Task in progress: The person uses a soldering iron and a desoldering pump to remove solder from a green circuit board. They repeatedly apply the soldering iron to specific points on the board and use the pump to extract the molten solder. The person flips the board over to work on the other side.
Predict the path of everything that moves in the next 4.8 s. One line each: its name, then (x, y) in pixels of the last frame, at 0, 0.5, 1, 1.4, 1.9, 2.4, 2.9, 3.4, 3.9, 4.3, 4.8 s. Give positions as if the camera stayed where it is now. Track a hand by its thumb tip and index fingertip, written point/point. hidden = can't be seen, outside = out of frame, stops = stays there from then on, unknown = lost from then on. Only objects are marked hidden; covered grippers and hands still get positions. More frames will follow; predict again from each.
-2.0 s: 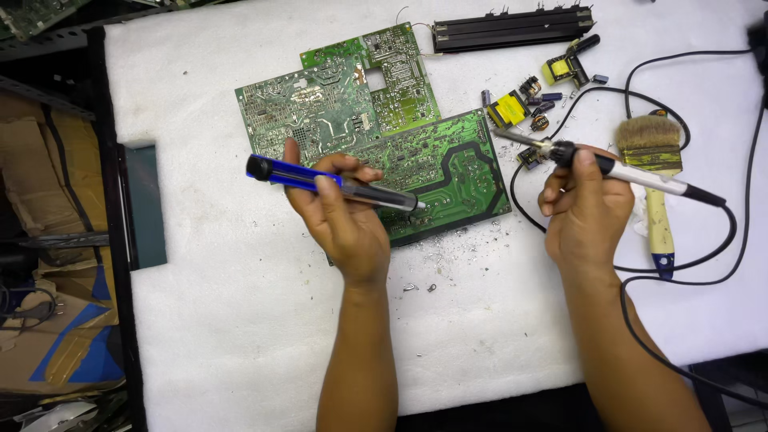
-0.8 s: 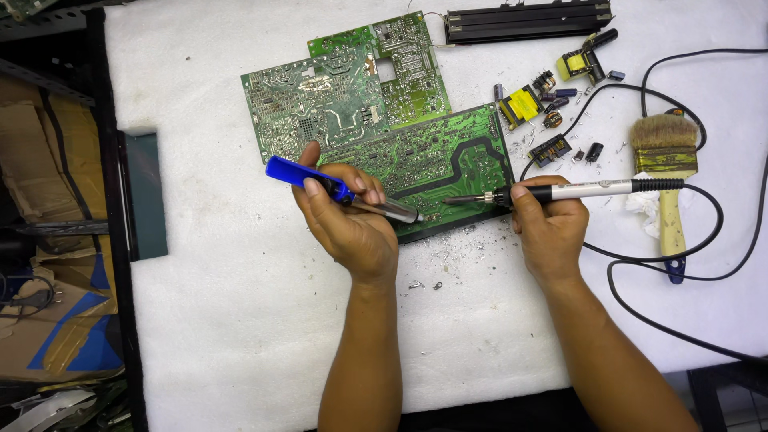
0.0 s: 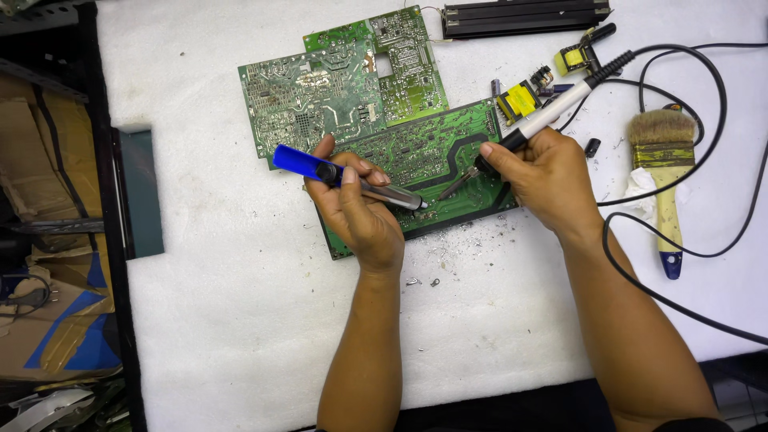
blue and silver desoldering pump: (349, 181) (349, 179) (351, 178) (352, 178) (351, 178) (352, 179) (359, 180) (374, 185) (343, 186) (325, 197) (313, 183)
white and black soldering iron: (528, 128) (505, 110) (522, 124) (552, 204) (542, 244) (539, 250) (545, 238) (557, 233) (573, 226) (581, 207) (596, 136)
left hand: (349, 170)/(328, 143) (352, 169)/(329, 142) (356, 170)/(332, 141) (356, 170)/(331, 142) (353, 169)/(328, 141) (354, 171)/(325, 143) (360, 173)/(334, 146) (377, 180)/(353, 150) (311, 183)/(310, 148) (259, 181)/(284, 152) (279, 182)/(260, 152)
right hand: (490, 148)/(501, 161) (470, 133)/(488, 145) (478, 144)/(490, 150) (504, 208)/(507, 196) (496, 237)/(510, 216) (494, 232)/(506, 219) (497, 231)/(509, 211) (514, 222)/(520, 207) (533, 212)/(535, 198) (546, 193)/(544, 183) (571, 121)/(562, 117)

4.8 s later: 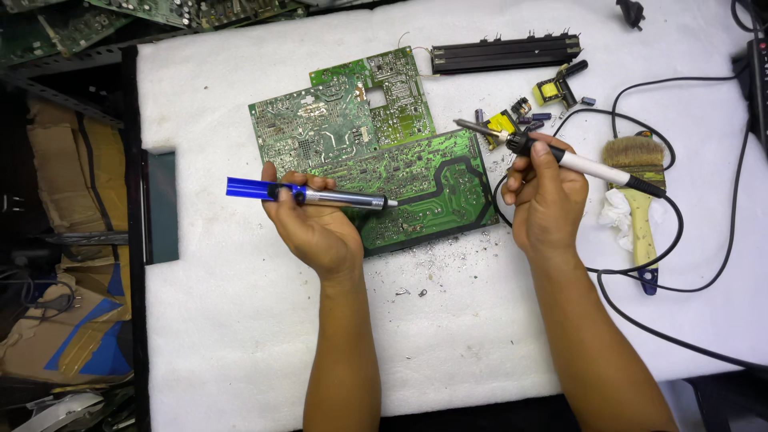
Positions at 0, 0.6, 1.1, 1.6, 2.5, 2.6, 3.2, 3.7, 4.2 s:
blue and silver desoldering pump: (312, 196) (344, 173) (341, 179) (345, 178) (352, 177) (351, 178) (350, 177) (351, 175) (353, 169)
white and black soldering iron: (562, 157) (550, 172) (538, 174) (539, 169) (537, 169) stops
left hand: (281, 194)/(267, 168) (330, 170)/(305, 146) (333, 173)/(304, 151) (339, 173)/(311, 150) (350, 173)/(318, 148) (350, 173)/(319, 149) (349, 172)/(317, 147) (351, 170)/(318, 147) (358, 165)/(326, 141)
right hand: (539, 144)/(533, 141) (519, 164)/(515, 175) (506, 167)/(504, 174) (504, 166)/(504, 174) (497, 172)/(501, 182) (500, 171)/(504, 180) (497, 173)/(498, 175) (492, 172)/(494, 168) (503, 169)/(499, 167)

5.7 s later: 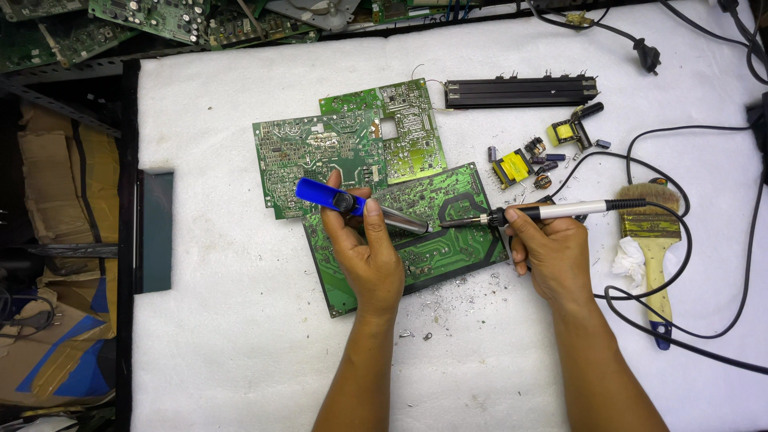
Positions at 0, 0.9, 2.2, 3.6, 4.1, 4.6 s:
blue and silver desoldering pump: (365, 209) (362, 209) (377, 210) (347, 225) (354, 219) (359, 217)
white and black soldering iron: (545, 212) (544, 212) (569, 213) (547, 212) (547, 212) (546, 205)
left hand: (369, 206)/(336, 176) (365, 206)/(335, 176) (388, 208)/(354, 178) (310, 223)/(318, 189) (337, 218)/(333, 187) (347, 217)/(336, 186)
right hand: (510, 213)/(508, 214) (506, 214)/(505, 210) (535, 215)/(534, 199) (517, 209)/(510, 208) (513, 209)/(509, 209) (510, 208)/(506, 208)

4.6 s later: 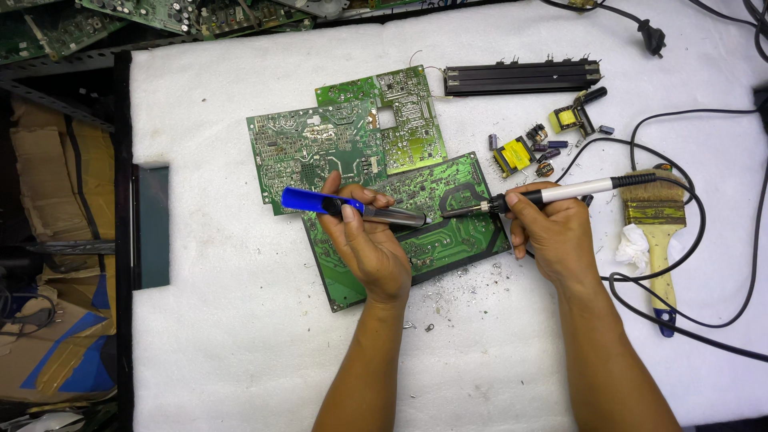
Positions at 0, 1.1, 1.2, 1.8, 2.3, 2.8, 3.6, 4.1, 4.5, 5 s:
blue and silver desoldering pump: (356, 210) (362, 207) (362, 206) (372, 208) (330, 222) (317, 229) (360, 209) (363, 206) stops
white and black soldering iron: (547, 194) (548, 202) (548, 204) (551, 211) (559, 209) (554, 216) (524, 289) (519, 283) stops
left hand: (345, 210)/(333, 178) (355, 207)/(339, 176) (355, 206)/(339, 176) (371, 207)/(352, 176) (265, 245)/(327, 195) (278, 216)/(262, 185) (359, 204)/(339, 175) (363, 200)/(339, 170) stops
right hand: (510, 198)/(507, 199) (509, 201)/(508, 207) (510, 204)/(509, 211) (514, 206)/(514, 219) (523, 199)/(519, 208) (517, 208)/(519, 211) (484, 264)/(495, 250) (483, 257)/(494, 244) (485, 257)/(493, 244) (483, 256)/(497, 249)

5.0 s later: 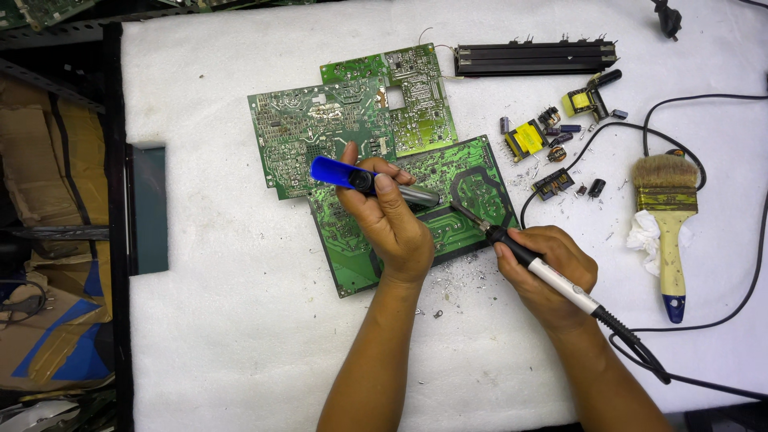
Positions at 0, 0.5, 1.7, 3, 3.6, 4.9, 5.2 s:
blue and silver desoldering pump: (377, 185) (376, 183) (374, 182) (377, 180) (373, 181) (332, 205) (348, 199)
white and black soldering iron: (538, 266) (545, 258) (542, 273) (533, 273) (537, 271) (562, 138) (542, 124)
left hand: (378, 179)/(353, 148) (379, 178)/(354, 147) (377, 175)/(348, 147) (381, 173)/(353, 145) (378, 176)/(347, 148) (296, 185)/(271, 154) (316, 190)/(312, 155)
right hand: (498, 240)/(512, 234) (502, 236)/(514, 227) (504, 251)/(521, 237) (491, 245)/(511, 241) (496, 249)/(512, 237) (535, 142)/(530, 161) (512, 137)/(514, 153)

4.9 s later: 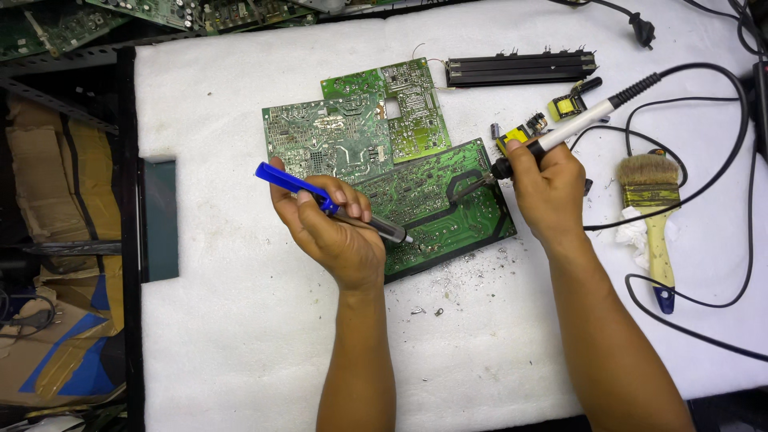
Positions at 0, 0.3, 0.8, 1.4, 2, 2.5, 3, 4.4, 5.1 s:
blue and silver desoldering pump: (336, 206) (351, 200) (362, 193) (366, 192) (368, 190) (369, 188) (373, 186) (337, 202) (359, 189)
white and black soldering iron: (548, 140) (529, 128) (523, 128) (520, 127) (508, 128) (501, 123) (521, 137) (554, 195) (551, 200)
left hand: (303, 188)/(278, 160) (321, 192)/(317, 160) (358, 185)/(340, 157) (367, 184)/(347, 155) (373, 184)/(351, 155) (375, 182)/(349, 155) (379, 183)/(352, 154) (306, 183)/(270, 160) (349, 178)/(325, 156)
right hand: (524, 145)/(520, 163) (502, 141)/(504, 156) (494, 138)/(496, 151) (490, 138)/(495, 151) (477, 143)/(486, 151) (469, 147)/(473, 148) (487, 167)/(485, 159) (519, 190)/(516, 192) (511, 197)/(512, 194)

